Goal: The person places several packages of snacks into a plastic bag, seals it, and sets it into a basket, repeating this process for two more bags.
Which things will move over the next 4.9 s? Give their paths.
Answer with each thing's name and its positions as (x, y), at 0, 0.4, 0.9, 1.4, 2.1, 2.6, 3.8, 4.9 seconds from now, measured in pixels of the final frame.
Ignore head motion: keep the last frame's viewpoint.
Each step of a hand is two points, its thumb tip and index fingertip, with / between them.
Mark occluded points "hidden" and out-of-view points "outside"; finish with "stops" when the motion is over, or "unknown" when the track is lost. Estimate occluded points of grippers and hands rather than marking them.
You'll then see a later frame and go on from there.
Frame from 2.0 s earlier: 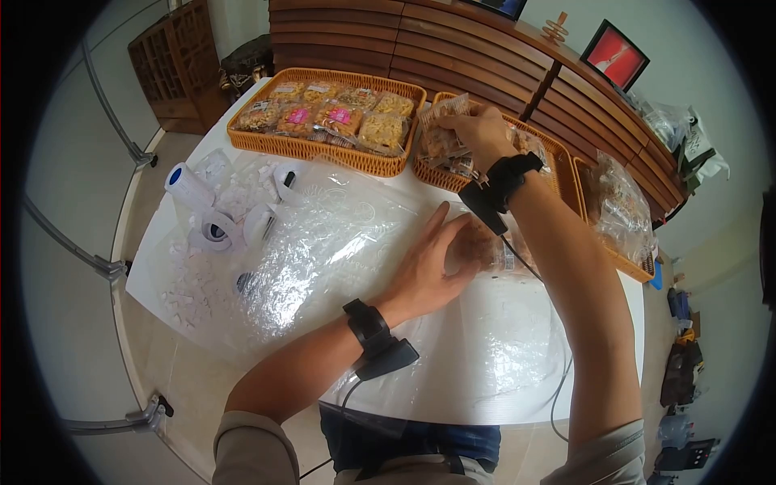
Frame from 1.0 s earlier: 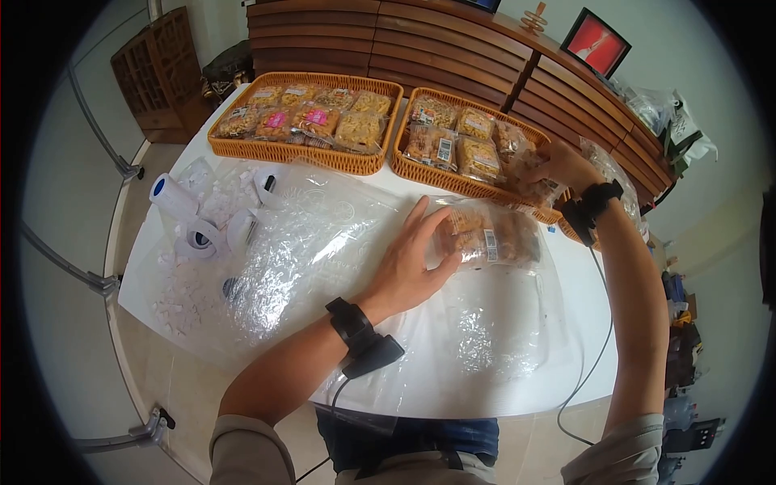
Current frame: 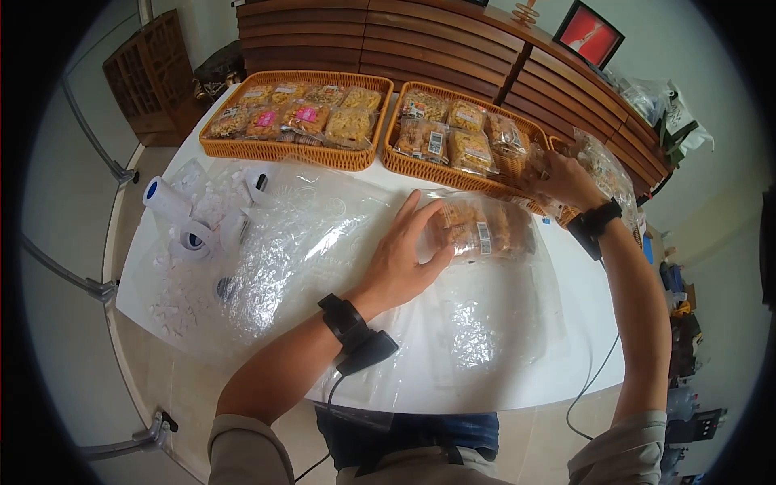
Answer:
clear pack of orange-brown snacks: (542, 173) (555, 171) (581, 239) (573, 264) (578, 263) (611, 309) (511, 344) (479, 310)
right hand: (531, 187)/(546, 162) (547, 179)/(554, 163) (577, 253)/(581, 230) (570, 277)/(582, 254) (571, 286)/(586, 266) (612, 316)/(607, 300) (517, 351)/(509, 322) (495, 295)/(476, 290)

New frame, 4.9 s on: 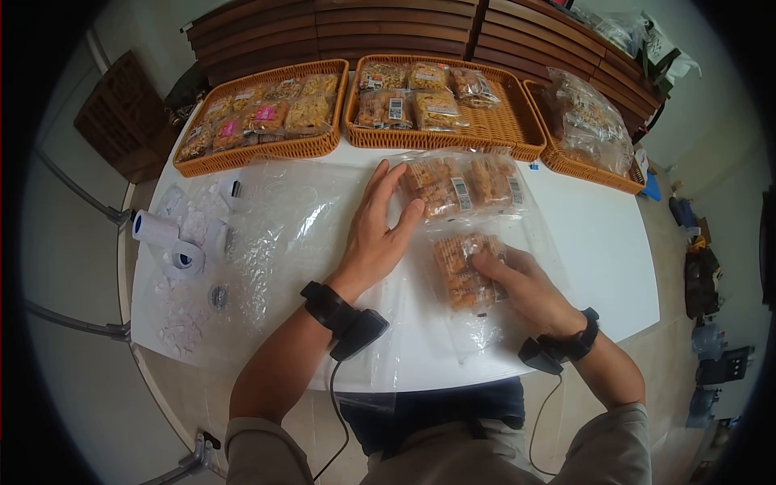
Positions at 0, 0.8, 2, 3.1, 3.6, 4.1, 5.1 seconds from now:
clear pack of orange-brown snacks: (468, 272) (454, 265) (446, 262) stops
left hand: (417, 204)/(401, 168) (417, 205)/(401, 169) (416, 206)/(401, 167) (416, 206)/(405, 166) (423, 210)/(403, 167) (408, 185)/(390, 163) (343, 199)/(320, 209)
right hand: (478, 253)/(462, 251) (471, 252)/(475, 237) (482, 308)/(481, 246) (559, 160)/(540, 161) (538, 171)/(526, 172) (529, 195)/(520, 174) (527, 192)/(516, 173)

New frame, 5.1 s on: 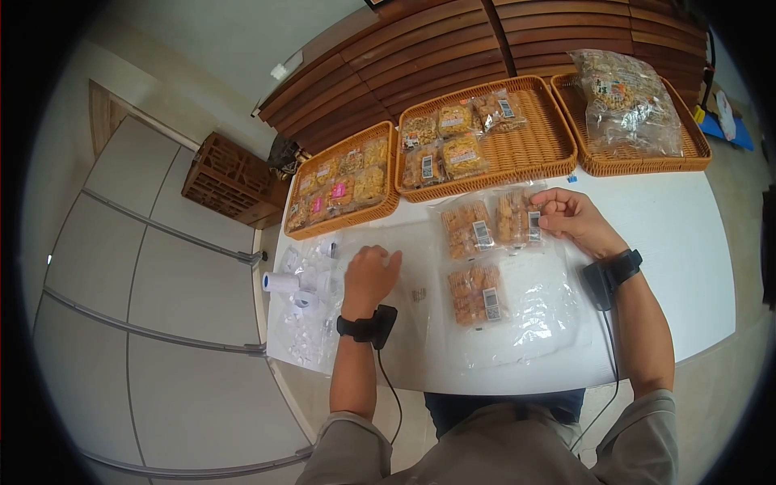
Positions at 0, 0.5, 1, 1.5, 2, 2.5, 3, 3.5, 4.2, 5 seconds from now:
clear pack of orange-brown snacks: (498, 112) (498, 112) (498, 112) (498, 112) (503, 108) (498, 108) (495, 108) (482, 105) (425, 149) (418, 163)
left hand: (397, 255)/(386, 262) (420, 294)/(402, 260) (423, 315)/(417, 271) (425, 180)/(427, 155) (507, 127)/(496, 83) (505, 120)/(506, 90) (497, 108)/(508, 91) (487, 98)/(495, 83) (409, 163)/(423, 134) (431, 148)/(415, 153)

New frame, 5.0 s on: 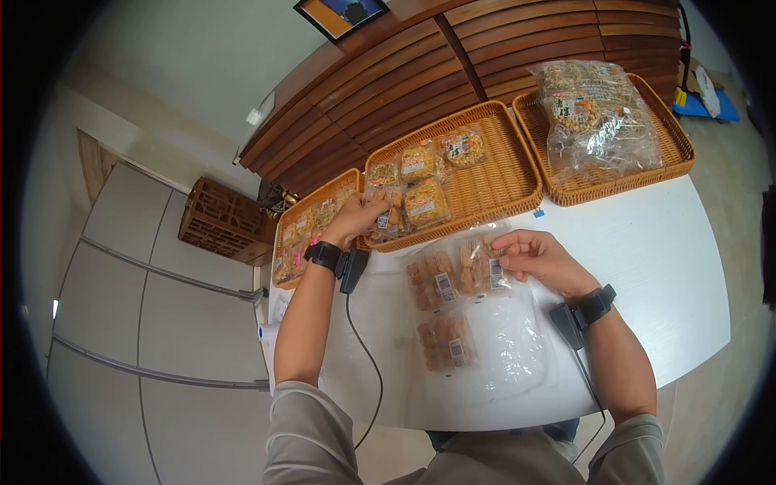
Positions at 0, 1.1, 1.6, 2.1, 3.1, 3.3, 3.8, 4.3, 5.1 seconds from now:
clear pack of orange-brown snacks: (383, 213) (349, 199) (358, 202) (366, 210) (505, 226) (511, 232) (521, 223) (522, 230) (527, 227)
clear pack of orange-brown snacks: (386, 221) (356, 206) (363, 207) (373, 216) (505, 233) (511, 238) (523, 229) (527, 234) (538, 228)
left hand: (391, 200)/(379, 203) (363, 200)/(341, 186) (379, 206)/(355, 194) (355, 198)/(368, 190) (511, 226)/(484, 195) (503, 218)/(481, 189) (446, 273)/(447, 233) (435, 309)/(431, 267) (401, 295)/(398, 259)
right hand: (502, 263)/(495, 251) (502, 263)/(495, 250) (502, 264)/(495, 250) (506, 257)/(497, 248) (521, 234)/(502, 224) (528, 228)/(506, 219) (541, 214)/(516, 213) (540, 209)/(520, 207) (543, 206)/(525, 206)

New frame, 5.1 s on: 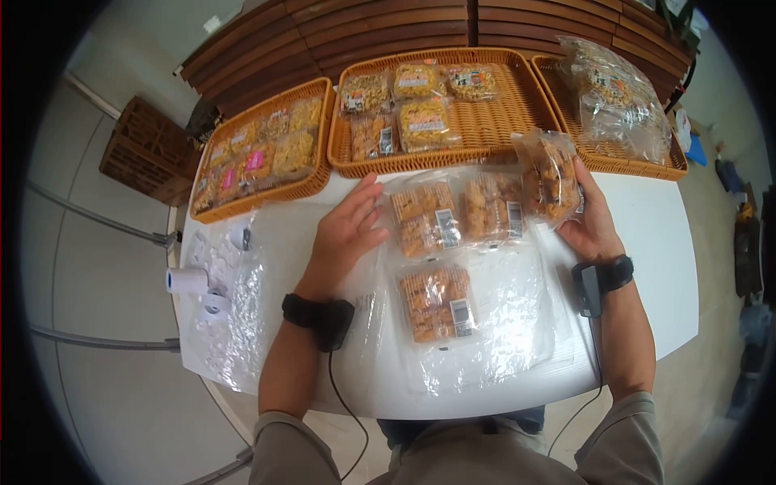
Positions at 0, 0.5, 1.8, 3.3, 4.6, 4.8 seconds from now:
clear pack of orange-brown snacks: (548, 178) (551, 176) (520, 390) (527, 372) (503, 363) (475, 386)
clear pack of orange-brown snacks: (555, 183) (556, 184) (462, 428) (483, 403) (472, 364) (472, 369)
right hand: (576, 159)/(546, 156) (582, 156)/(548, 153) (525, 388)/(520, 361) (530, 372)/(544, 323) (514, 365)/(542, 308) (505, 374)/(537, 309)

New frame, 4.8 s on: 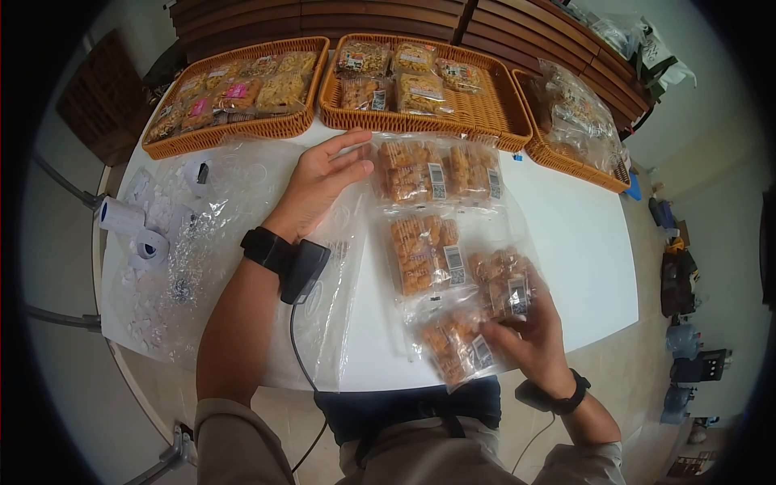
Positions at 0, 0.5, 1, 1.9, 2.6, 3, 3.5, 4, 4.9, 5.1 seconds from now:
clear pack of orange-brown snacks: (456, 346) (453, 346) (453, 346) (452, 344) (499, 323) (510, 314) (506, 271) (494, 257) (490, 234) (490, 234)
clear pack of orange-brown snacks: (503, 284) (503, 272) (493, 250) (497, 236) (497, 236) (497, 236) (497, 236) hidden hidden hidden
right hand: (492, 326)/(519, 262) (503, 323)/(524, 275) (503, 316)/(512, 291) (451, 409)/(488, 337) (502, 365)/(528, 329) (509, 355)/(540, 328) (491, 322)/(532, 288) (510, 298)/(522, 267) (487, 330)/(481, 305) (470, 334)/(458, 299)

